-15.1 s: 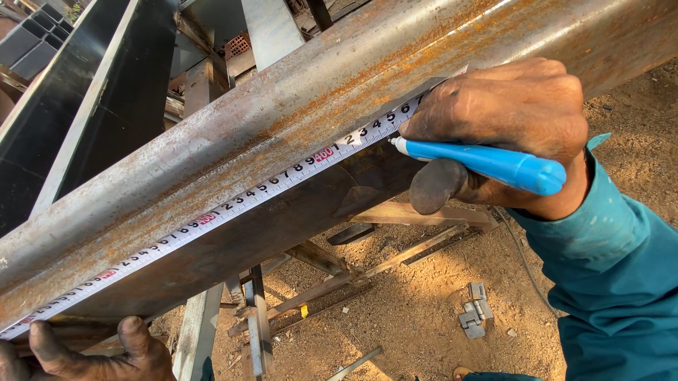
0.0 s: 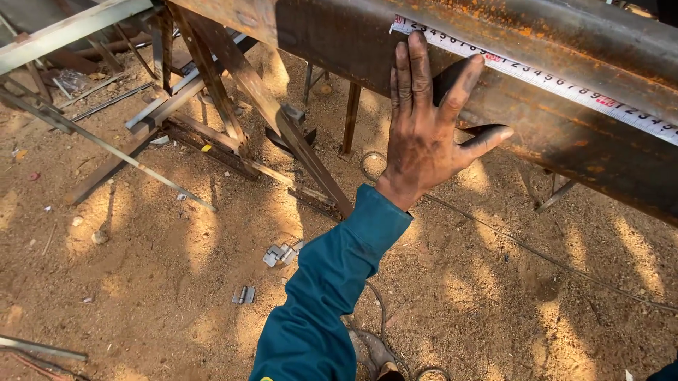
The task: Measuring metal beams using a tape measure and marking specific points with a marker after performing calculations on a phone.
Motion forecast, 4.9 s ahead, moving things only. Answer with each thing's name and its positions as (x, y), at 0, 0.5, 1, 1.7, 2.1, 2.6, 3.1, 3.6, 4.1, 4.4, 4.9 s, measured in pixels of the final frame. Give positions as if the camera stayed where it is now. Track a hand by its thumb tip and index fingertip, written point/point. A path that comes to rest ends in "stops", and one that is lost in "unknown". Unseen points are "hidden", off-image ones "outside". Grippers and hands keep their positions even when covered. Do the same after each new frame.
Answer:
white measuring tape strip: (561, 84) (560, 79) (597, 101) (487, 77) (479, 93) (459, 108) (470, 133) (546, 143) (550, 151) stops
left hand: (512, 129)/(473, 66) (510, 126)/(480, 65) (484, 108)/(464, 51) (401, 95)/(370, 29) (399, 102)/(373, 37) (385, 107)/(351, 42) (372, 117)/(346, 58) (368, 123)/(335, 59) (373, 126)/(352, 68) (384, 129)/(366, 63) (380, 129)/(360, 63)

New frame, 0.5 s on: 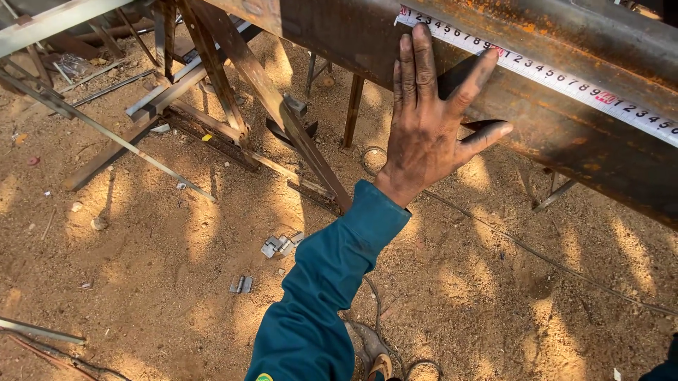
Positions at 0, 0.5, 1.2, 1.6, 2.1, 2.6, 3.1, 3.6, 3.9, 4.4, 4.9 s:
white measuring tape strip: (561, 80) (598, 103) (489, 78) (481, 93) (460, 109) (471, 133) (547, 144) (550, 152) stops
left hand: (511, 127)/(482, 66) (485, 109)/(467, 52) (403, 95)/(372, 29) (401, 102)/(376, 37) (387, 107)/(353, 42) (374, 117)/(349, 58) (370, 123)/(338, 59) (375, 126)/(355, 68) (386, 129)/(369, 63) (382, 129)/(363, 63) (387, 127)/(370, 63)

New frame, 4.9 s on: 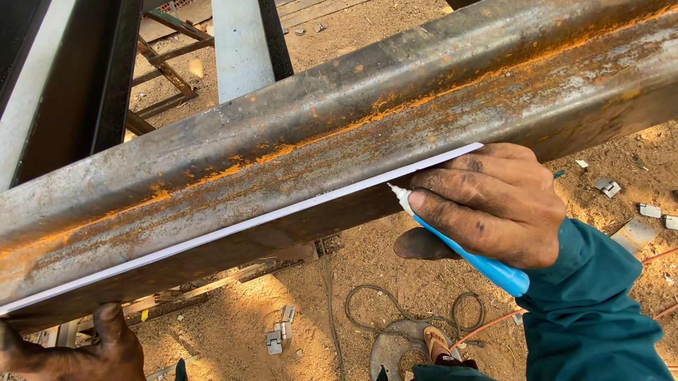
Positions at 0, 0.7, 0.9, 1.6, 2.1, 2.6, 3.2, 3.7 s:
blue marker pen with white tip: (461, 247) (456, 245) (455, 246) (453, 249) (453, 248) (452, 243) (462, 224) (462, 219)
white measuring tape strip: (242, 225) (240, 227) (240, 228) (238, 231) (236, 229) (235, 227) (229, 217) (227, 213)
left hand: (113, 304)/outside (111, 309)/outside (112, 310)/outside (114, 313)/outside (114, 309)/outside (111, 311)/outside (122, 290)/outside (127, 284)/(2, 295)
right hand: (393, 248)/(409, 207) (390, 247)/(406, 206) (388, 247)/(404, 206) (388, 251)/(404, 209) (385, 250)/(403, 206) (386, 250)/(402, 199) (403, 231)/(416, 187) (403, 227)/(419, 183)

